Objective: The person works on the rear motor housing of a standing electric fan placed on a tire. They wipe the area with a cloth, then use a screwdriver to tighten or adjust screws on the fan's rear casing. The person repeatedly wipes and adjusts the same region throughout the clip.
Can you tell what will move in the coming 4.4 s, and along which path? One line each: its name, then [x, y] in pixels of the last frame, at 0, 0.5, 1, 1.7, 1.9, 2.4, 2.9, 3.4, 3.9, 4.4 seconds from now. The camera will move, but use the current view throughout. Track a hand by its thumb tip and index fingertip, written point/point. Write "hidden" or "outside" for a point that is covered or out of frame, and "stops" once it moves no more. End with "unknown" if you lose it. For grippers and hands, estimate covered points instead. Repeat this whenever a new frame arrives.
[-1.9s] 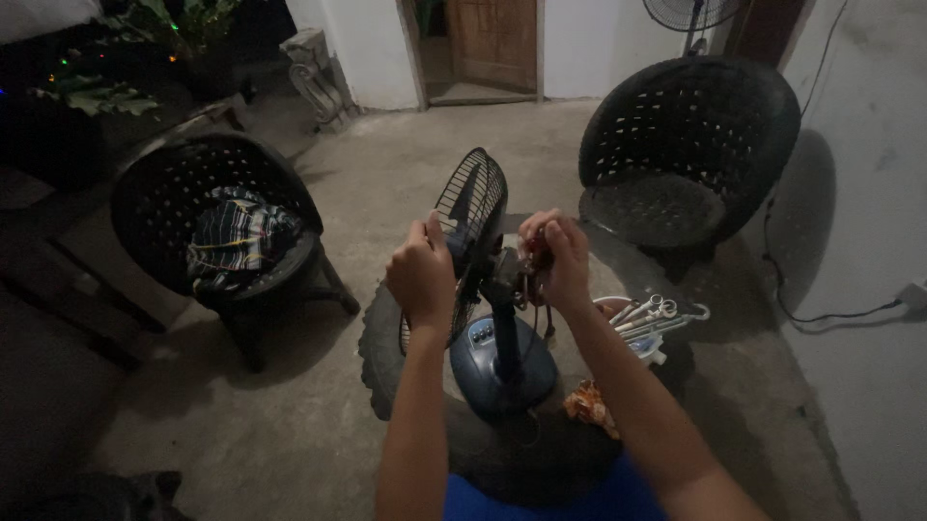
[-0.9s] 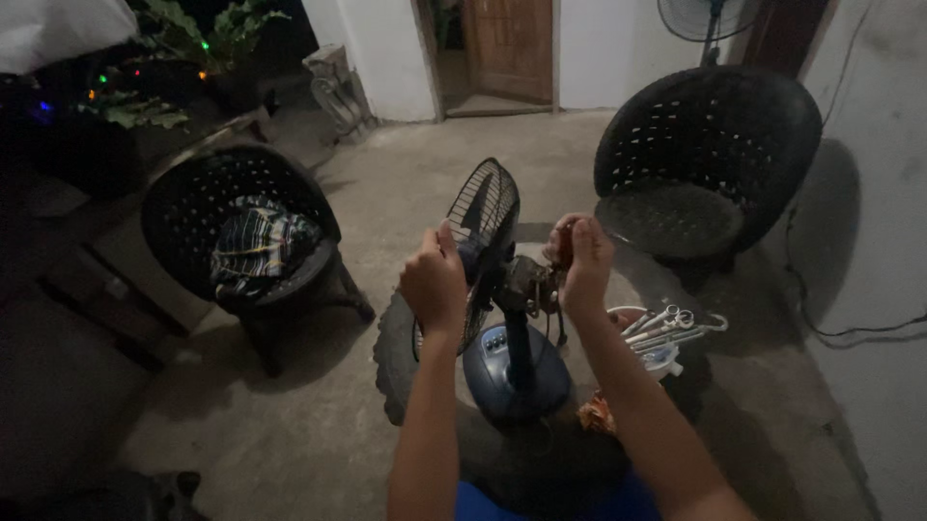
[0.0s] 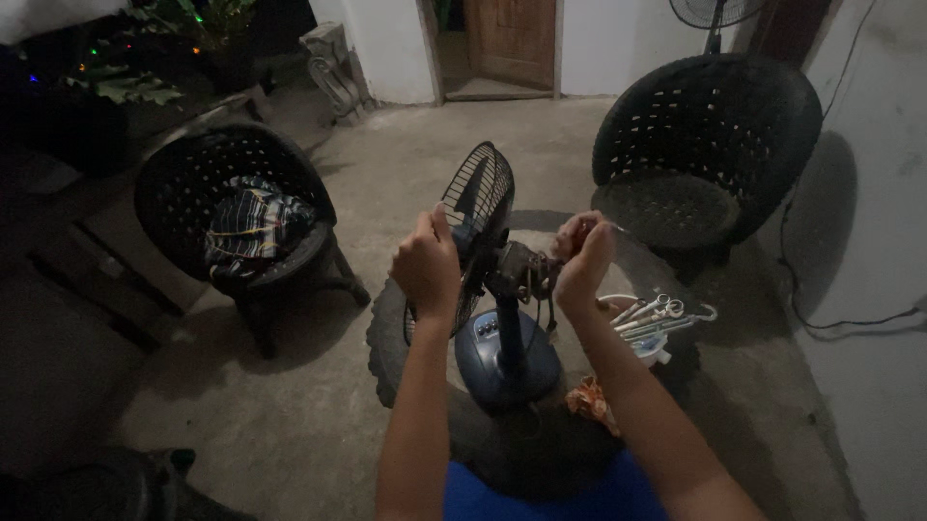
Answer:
black and blue electric fan: [501, 275] [501, 273] [505, 276] [502, 271] [501, 274] [500, 276] [497, 280] [500, 281] [505, 279] [502, 297]
screwdriver with black and orange handle: [569, 243] [572, 248] [550, 243] [538, 238] [525, 239] [528, 235] [521, 247] [520, 257] [669, 283] [541, 355]
left hand: [437, 207]/[437, 235] [433, 207]/[438, 235] [437, 206]/[439, 238] [433, 208]/[436, 233] [436, 207]/[436, 238] [434, 210]/[440, 238] [436, 212]/[441, 240] [434, 211]/[436, 238] [434, 194]/[422, 217] [395, 190]/[387, 223]
right hand: [606, 225]/[572, 233] [601, 226]/[584, 227] [561, 210]/[557, 219] [553, 207]/[536, 227] [523, 206]/[521, 233] [540, 205]/[522, 217] [519, 212]/[525, 218] [527, 233]/[514, 263] [699, 247]/[689, 237] [523, 354]/[530, 306]

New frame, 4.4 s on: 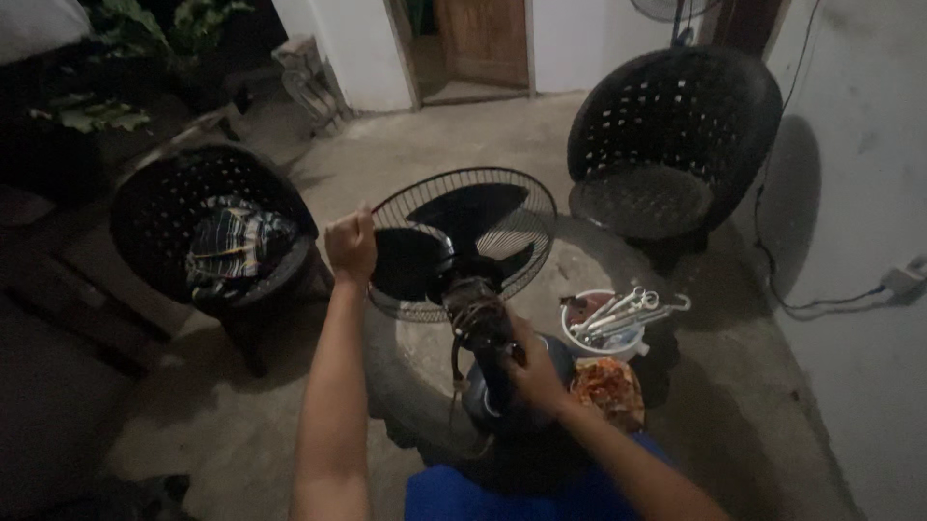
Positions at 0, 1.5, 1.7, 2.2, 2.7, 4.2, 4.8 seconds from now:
black and blue electric fan: [475, 301] [466, 306] [454, 299] [442, 294] stops
screwdriver with black and orange handle: [516, 355] hidden [565, 380] [542, 360] [482, 347] [464, 349] [464, 355]
left hand: [364, 204]/[359, 237] [451, 307]/[419, 297] [432, 288]/[406, 283] [420, 289]/[395, 285] stops
right hand: [498, 355]/[502, 308] [559, 370]/[559, 361] [580, 356]/[566, 356] [561, 352]/[545, 354] [479, 357]/[476, 350] [462, 361]/[455, 355] [472, 352]/[452, 351]

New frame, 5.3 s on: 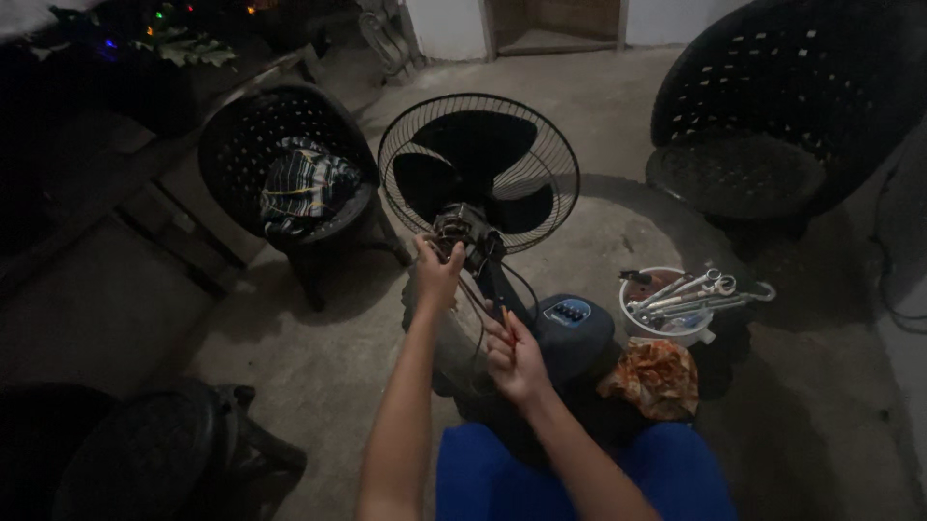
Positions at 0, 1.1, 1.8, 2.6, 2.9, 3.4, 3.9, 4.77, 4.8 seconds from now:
black and blue electric fan: [477, 247] [477, 247] [481, 251] [478, 248] [477, 251] [480, 247] [482, 249] [509, 265] [509, 266]
screwdriver with black and orange handle: [503, 314] [503, 317] [489, 310] [491, 300] [491, 298] [490, 313] [490, 302] [542, 345] [542, 346]
left hand: [462, 245]/[434, 240] [466, 249]/[439, 243] [471, 250]/[445, 243] [471, 250]/[445, 245] [469, 249]/[440, 241] [472, 252]/[443, 245] [475, 253]/[447, 244] [495, 291]/[473, 258] [492, 295]/[471, 257]
right hand: [513, 313]/[492, 309] [514, 306]/[504, 313] [508, 310]/[495, 310] [505, 300]/[490, 300] [508, 296]/[493, 291] [494, 308]/[497, 316] [510, 295]/[493, 298] [524, 358]/[524, 354] [526, 359]/[526, 356]

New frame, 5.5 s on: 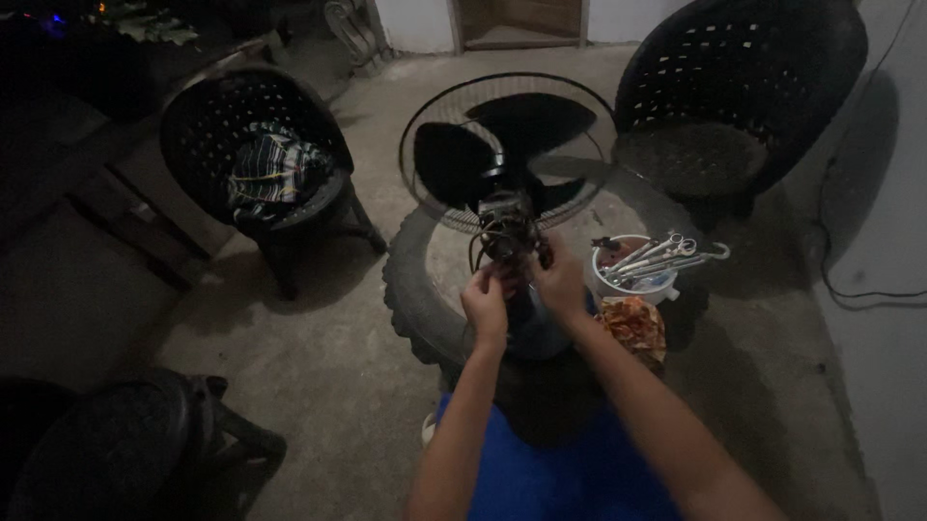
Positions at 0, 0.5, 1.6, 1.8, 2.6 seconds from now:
black and blue electric fan: [508, 224] [485, 210] [481, 204] [482, 203] [517, 222]
screwdriver with black and orange handle: [543, 252] [512, 217] [504, 214] [505, 213] [551, 261]
left hand: [494, 268]/[502, 260] [475, 246]/[481, 240] [461, 239]/[462, 235] [460, 238]/[461, 235] [510, 213]/[491, 203]
right hand: [526, 250]/[536, 238] [495, 223]/[508, 214] [485, 222]/[501, 214] [486, 222]/[500, 214] [533, 265]/[548, 243]

